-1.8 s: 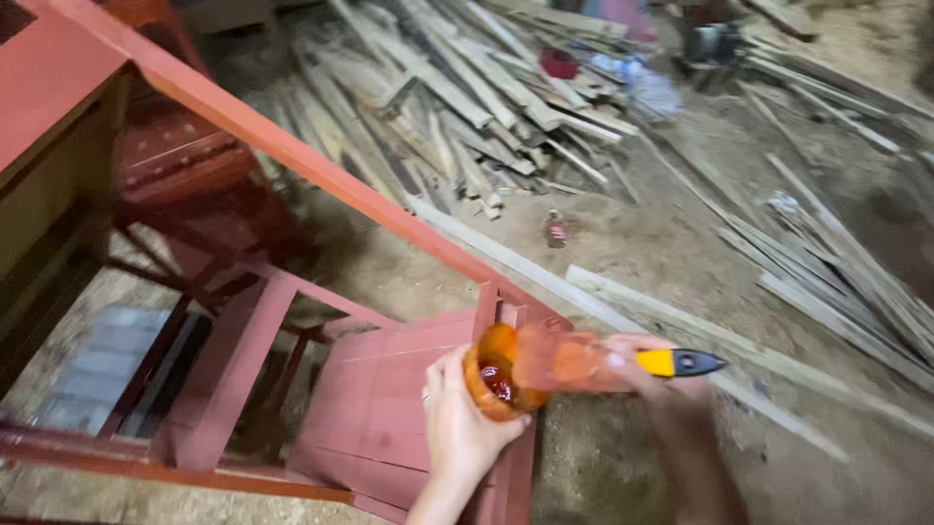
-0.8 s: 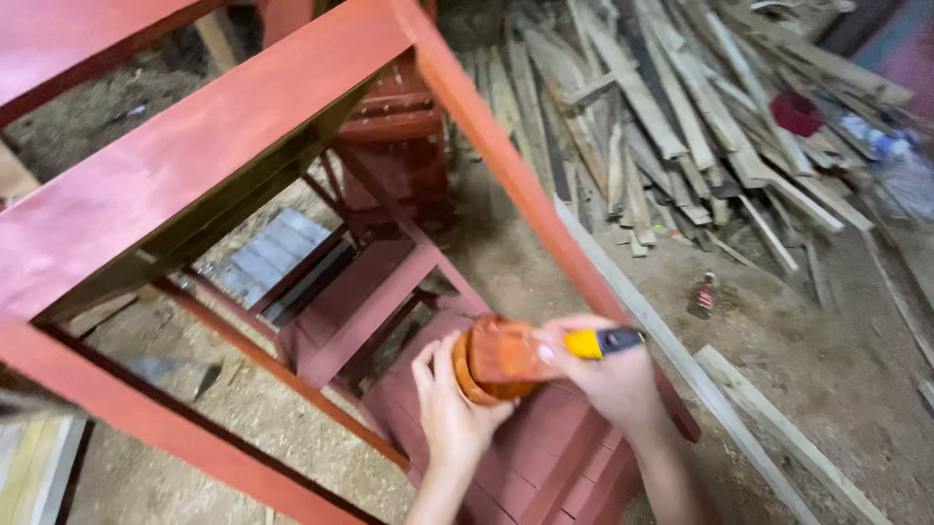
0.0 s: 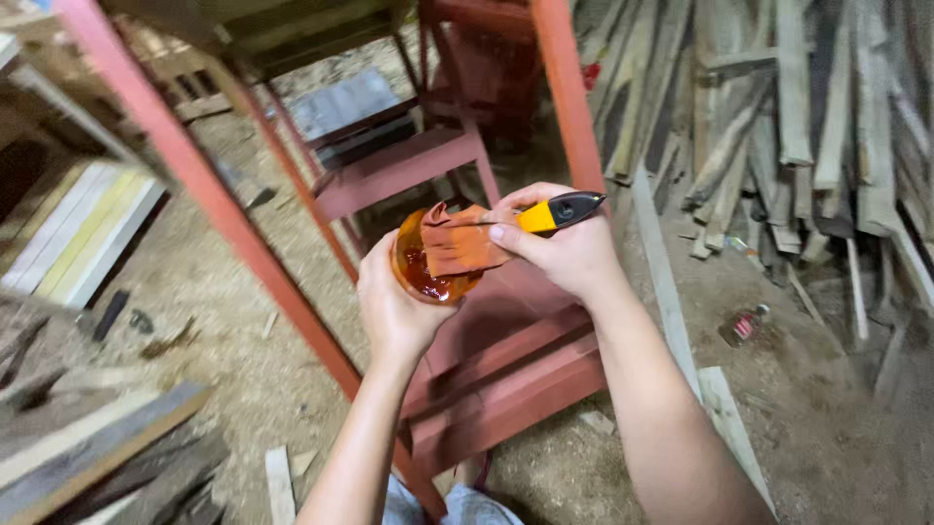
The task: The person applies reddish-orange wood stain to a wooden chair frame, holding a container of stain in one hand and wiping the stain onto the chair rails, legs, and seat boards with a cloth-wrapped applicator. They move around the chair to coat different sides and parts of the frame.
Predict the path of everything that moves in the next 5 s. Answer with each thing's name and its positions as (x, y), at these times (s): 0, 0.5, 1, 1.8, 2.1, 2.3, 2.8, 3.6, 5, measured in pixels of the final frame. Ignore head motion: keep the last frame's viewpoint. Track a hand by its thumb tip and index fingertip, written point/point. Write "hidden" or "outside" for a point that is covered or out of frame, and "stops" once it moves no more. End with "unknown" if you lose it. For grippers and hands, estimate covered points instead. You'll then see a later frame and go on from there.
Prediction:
orange plastic stain cup: (432, 260) (416, 294) (401, 268) (357, 255) (364, 255) (365, 258) (362, 262) (383, 225) (331, 282)
cloth-wrapped brush with yellow and black handle: (508, 227) (463, 286) (475, 191) (382, 197) (454, 177) (490, 160) (467, 183) (406, 211) (371, 226)
left hand: (462, 292)/(407, 232) (447, 322)/(369, 262) (432, 302)/(355, 256) (395, 266)/(324, 260) (400, 265)/(334, 260) (400, 269)/(334, 265) (394, 276)/(325, 266) (391, 249)/(348, 211) (369, 280)/(305, 296)
right hand: (493, 232)/(500, 213) (448, 297)/(449, 265) (478, 193)/(475, 167) (370, 191)/(371, 178) (447, 173)/(454, 165) (480, 161)/(482, 152) (460, 184)/(463, 175) (400, 219)/(395, 208) (369, 231)/(367, 219)

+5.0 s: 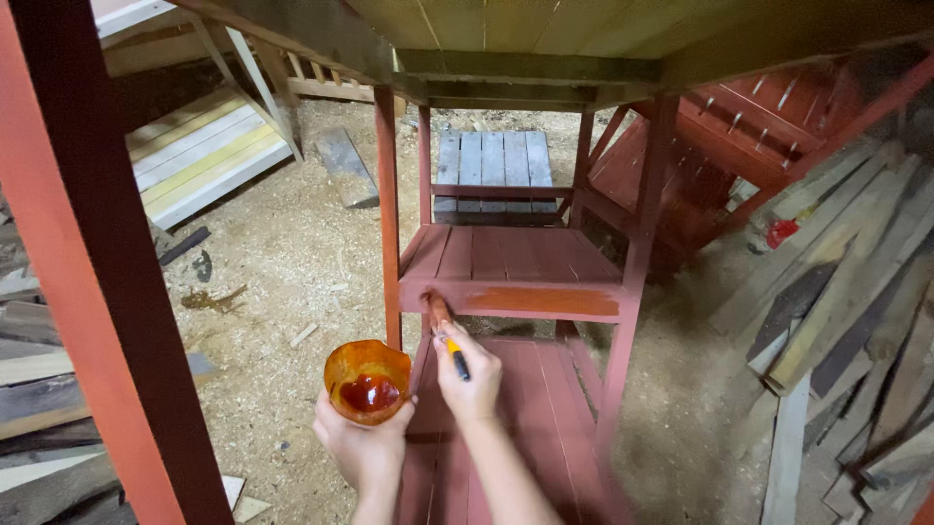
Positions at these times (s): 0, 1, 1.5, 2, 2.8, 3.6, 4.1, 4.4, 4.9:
orange plastic stain cup: (368, 382) (423, 370) (382, 392) (376, 396) (387, 388) (393, 387) (397, 384) (408, 380) (449, 386)
cloth-wrapped brush with yellow and black handle: (448, 337) (658, 338) (465, 337) (413, 314) (511, 326) (558, 338) (513, 331) (631, 350) (576, 371)
left hand: (411, 402)/(329, 385) (452, 407)/(380, 358) (420, 417)/(340, 390) (418, 417)/(330, 399) (424, 413)/(343, 387) (431, 412)/(350, 385) (434, 413)/(350, 384) (441, 412)/(362, 377) (457, 426)/(407, 357)
right hand: (442, 342)/(448, 326) (656, 337)/(667, 328) (461, 342)/(462, 334) (417, 321)/(419, 306) (502, 324)/(514, 313) (538, 326)/(549, 311) (512, 338)/(520, 321) (628, 348)/(639, 340) (581, 371)/(583, 348)

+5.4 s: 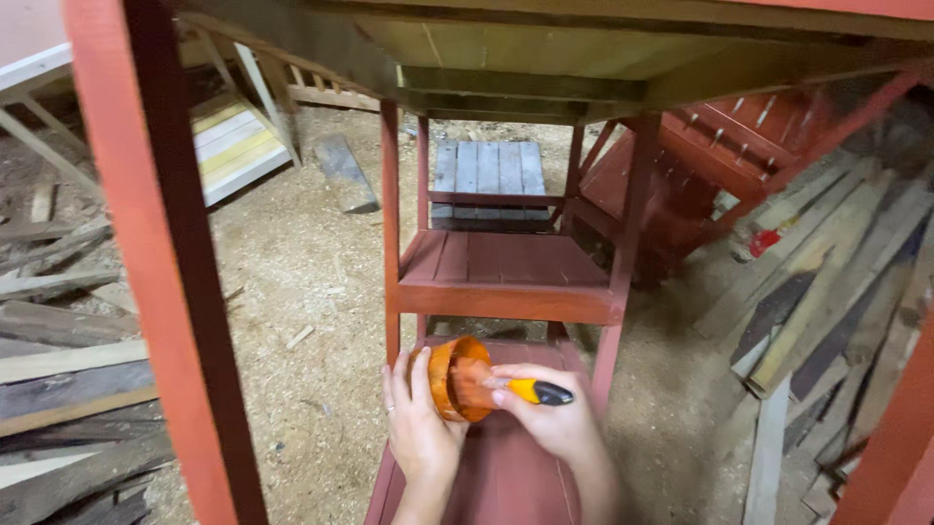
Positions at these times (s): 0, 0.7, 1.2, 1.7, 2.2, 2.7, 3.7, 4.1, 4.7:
orange plastic stain cup: (458, 379) (470, 369) (412, 378) (395, 395) (366, 407) (394, 410) outside outside outside
cloth-wrapped brush with yellow and black handle: (508, 386) (655, 341) (527, 337) (496, 330) (500, 316) (602, 336) (632, 494) outside outside
left hand: (462, 412)/(422, 345) (482, 409)/(430, 341) (439, 412)/(371, 369) (428, 425)/(351, 391) (405, 425)/(322, 411) (431, 436)/(346, 410) outside/(436, 507) outside outside
right hand: (498, 394)/(495, 372) (651, 338)/(666, 328) (522, 342)/(528, 331) (491, 337)/(494, 323) (492, 321)/(499, 309) (596, 333)/(603, 325) (626, 492)/(647, 476) outside outside

